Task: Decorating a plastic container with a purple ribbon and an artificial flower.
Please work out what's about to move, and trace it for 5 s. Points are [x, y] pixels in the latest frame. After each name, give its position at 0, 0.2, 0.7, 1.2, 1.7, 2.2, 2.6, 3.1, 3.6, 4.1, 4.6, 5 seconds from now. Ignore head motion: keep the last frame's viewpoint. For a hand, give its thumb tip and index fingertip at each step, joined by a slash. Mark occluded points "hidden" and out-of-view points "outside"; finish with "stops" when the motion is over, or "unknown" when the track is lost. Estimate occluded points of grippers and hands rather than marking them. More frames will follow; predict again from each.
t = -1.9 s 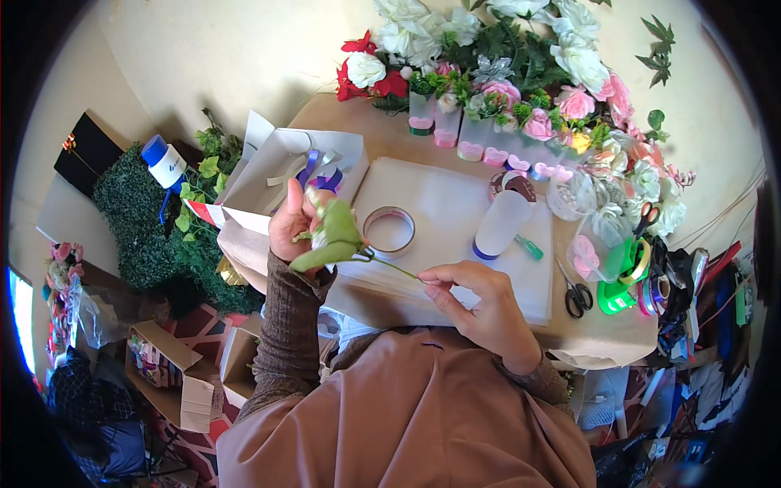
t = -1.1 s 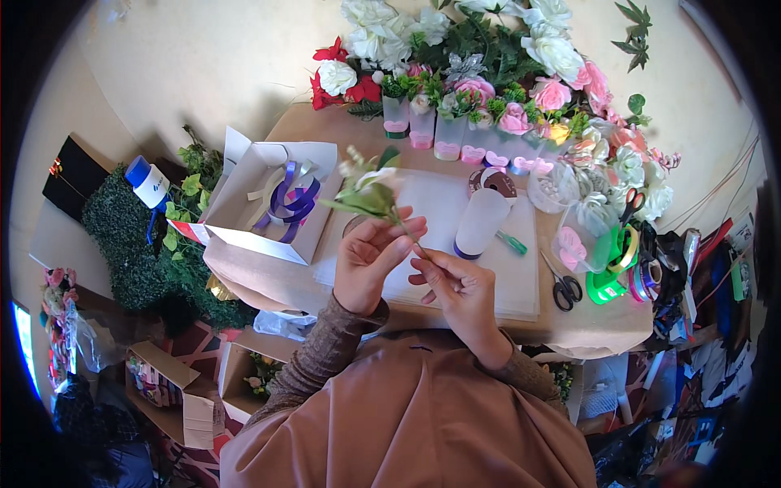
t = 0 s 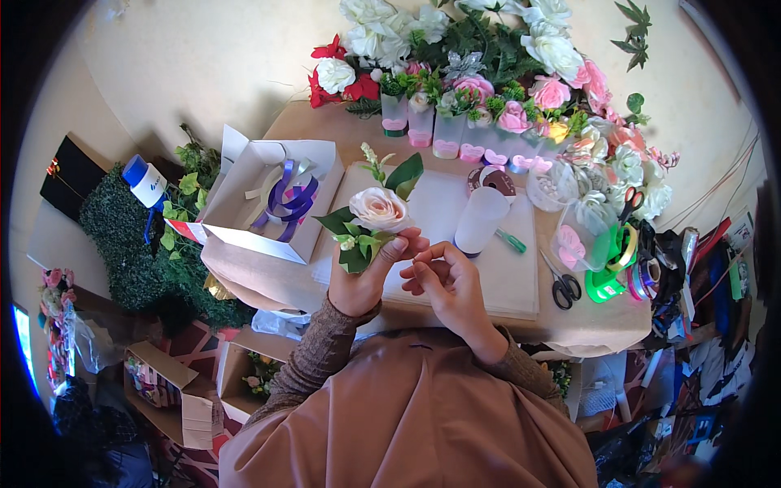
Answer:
artificial pale pink rose with green leaves: [376, 216] [372, 210] [374, 210] [412, 248] [412, 238] [363, 198] [377, 204] [384, 201] [391, 200] [447, 200] [401, 196] [397, 197]
left hand: [396, 241]/[407, 228] [394, 238]/[405, 227] [398, 240]/[407, 229] [408, 275]/[413, 252] [410, 266]/[413, 252] [389, 232]/[401, 227] [404, 240]/[415, 238] [415, 249]/[416, 226] [411, 246]/[417, 230] [413, 260]/[434, 241] [413, 251]/[421, 239] [417, 239]/[421, 230]
right hand: [416, 265]/[418, 263] [416, 266]/[419, 266] [415, 267]/[421, 269] [418, 266]/[422, 269] [439, 264]/[419, 267] [407, 284]/[411, 275] [415, 277]/[421, 282] [419, 268]/[428, 275] [412, 270]/[405, 273] [423, 280]/[430, 309] [416, 276]/[415, 294] [421, 260]/[422, 272]

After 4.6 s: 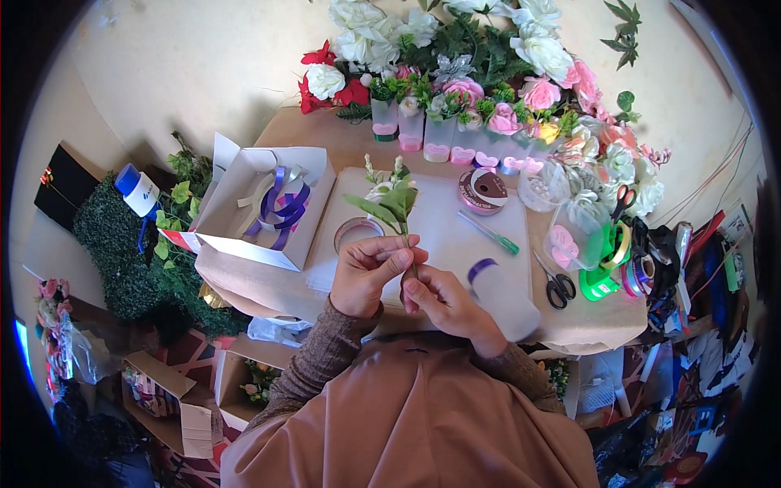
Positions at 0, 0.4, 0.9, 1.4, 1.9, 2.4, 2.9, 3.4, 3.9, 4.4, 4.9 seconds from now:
artificial pale pink rose with green leaves: [392, 201] [388, 203] [391, 201] [388, 201] [397, 197] [401, 194] [463, 227] [511, 265] [639, 285] [643, 283] [623, 263]
frosted plastic container with purple ribbon band: [504, 299] [504, 299] [504, 299] [504, 299] [504, 299] [504, 299] [504, 299] [504, 299] [504, 299] [566, 290] [478, 251]
left hand: [405, 256]/[413, 244] [409, 244]/[412, 235] [410, 241]/[412, 234] [409, 241]/[411, 237] [411, 243]/[415, 231] [412, 247]/[415, 237] [451, 272]/[454, 263] [471, 283]/[474, 272] [522, 276]/[548, 253] [523, 281]/[557, 259] [461, 291]/[465, 241]
right hand: [409, 281]/[409, 299] [413, 264]/[415, 276] [414, 263]/[416, 277] [414, 261]/[417, 285] [418, 260]/[418, 289] [439, 254]/[423, 280] [476, 262]/[470, 225] [488, 292]/[548, 215] [633, 287]/[659, 263] [643, 287]/[663, 268] [629, 267]/[644, 245]

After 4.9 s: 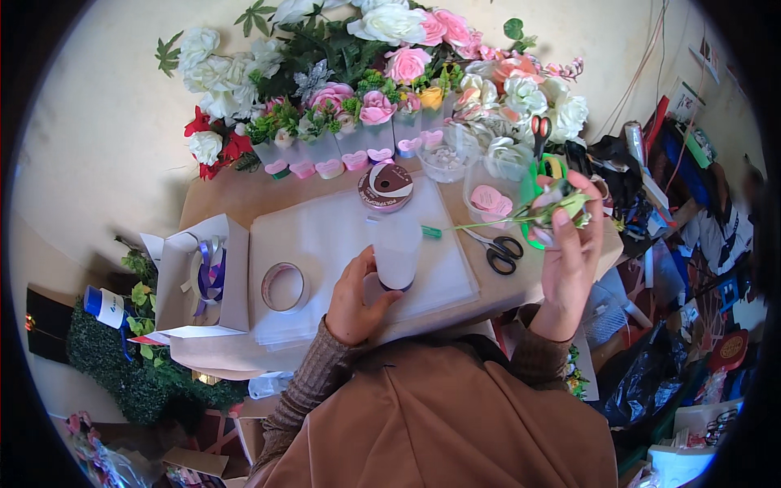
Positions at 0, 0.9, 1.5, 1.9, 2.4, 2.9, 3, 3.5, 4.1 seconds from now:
artificial pale pink rose with green leaves: [552, 207] [412, 256] [368, 282] [364, 287] [364, 285] [365, 283] [369, 282] [375, 281] [375, 280]
frosted plastic container with purple ribbon band: [395, 251] [399, 282] [372, 307] [373, 313] [374, 315] [371, 312] stops
left hand: [398, 295]/[380, 246] [409, 309]/[390, 254] [401, 313]/[371, 264] [399, 321]/[373, 275] [399, 322]/[371, 275] [399, 317]/[371, 267] stops
right hand: [558, 210]/[572, 176] [410, 268]/[391, 228] [395, 301]/[372, 281] [383, 305]/[368, 290] [389, 304]/[368, 287] [392, 307]/[365, 288] [394, 313]/[363, 281] [391, 326]/[384, 283] [394, 314]/[390, 282]

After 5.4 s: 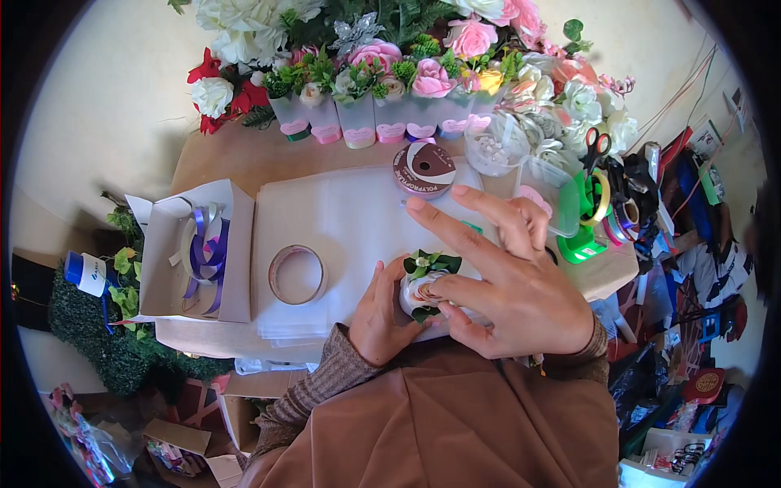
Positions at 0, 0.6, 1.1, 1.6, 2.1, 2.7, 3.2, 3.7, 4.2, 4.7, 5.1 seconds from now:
artificial pale pink rose with green leaves: [423, 288] [426, 288] [424, 277] [431, 284] [415, 273] [424, 279] [425, 281] [432, 281] [422, 272] [432, 283] [440, 279]
right hand: [464, 304]/[461, 303] [462, 303]/[472, 303] [472, 251]/[449, 221] [434, 251]/[413, 231] [490, 268]/[474, 275] [470, 279]/[457, 272] [468, 280]/[460, 277] [480, 293]/[468, 277] [469, 278]/[452, 241] [453, 260]/[443, 220] [459, 253]/[442, 224]

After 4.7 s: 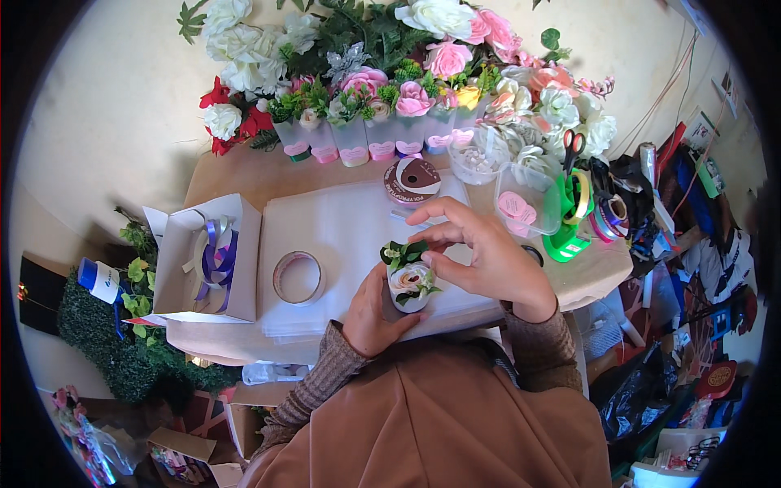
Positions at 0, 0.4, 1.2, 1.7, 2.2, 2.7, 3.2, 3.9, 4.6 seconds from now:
left hand: [421, 317]/[397, 261] [419, 317]/[396, 260] [418, 309]/[390, 261] [416, 309]/[392, 259] [418, 308]/[384, 250] [404, 306]/[384, 243] [418, 310]/[391, 244] [422, 309]/[392, 246] [426, 312]/[396, 257]
right hand: [430, 255]/[417, 219] [436, 249]/[417, 223] [440, 251]/[422, 229] [438, 294]/[412, 262] [431, 276]/[423, 249] [418, 250]/[417, 217] [418, 245]/[416, 230] [416, 285]/[419, 256] [425, 270]/[416, 265]

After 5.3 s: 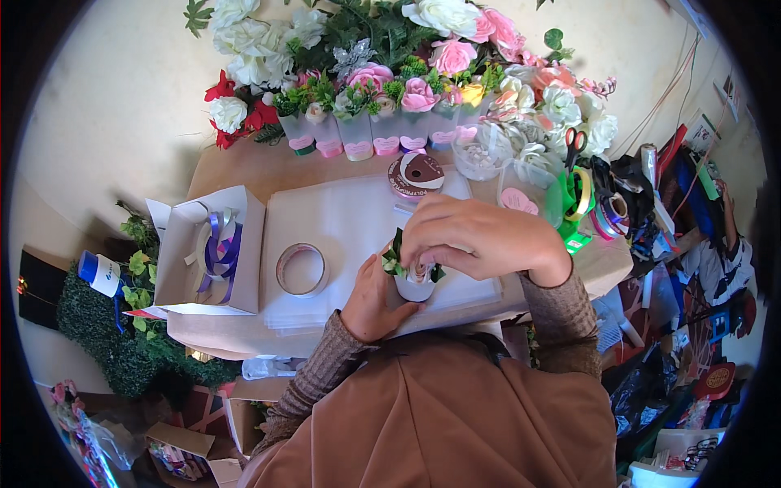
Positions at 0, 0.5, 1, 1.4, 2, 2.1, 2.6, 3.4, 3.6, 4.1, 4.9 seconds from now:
artificial pale pink rose with green leaves: [414, 264] [422, 259] [421, 258] [420, 257] [427, 250] [429, 248] [425, 247] [425, 256] [426, 256] [415, 257] [413, 257]
left hand: [417, 309]/[404, 245] [420, 305]/[400, 237] [419, 304]/[387, 222] [421, 275]/[427, 253] [424, 263]/[419, 253] [424, 262]/[419, 252] [419, 258]/[418, 247] [433, 329]/[409, 238] [429, 312]/[409, 239] [429, 304]/[408, 238] [429, 303]/[406, 242]
right hand: [431, 262]/[419, 265] [447, 286]/[455, 265] [451, 279]/[455, 267] [454, 282]/[447, 265] [445, 270]/[453, 257] [446, 265]/[456, 255] [452, 273]/[450, 267] [461, 277]/[453, 270] [458, 277]/[453, 269] [432, 275]/[438, 268] [428, 287]/[439, 271]

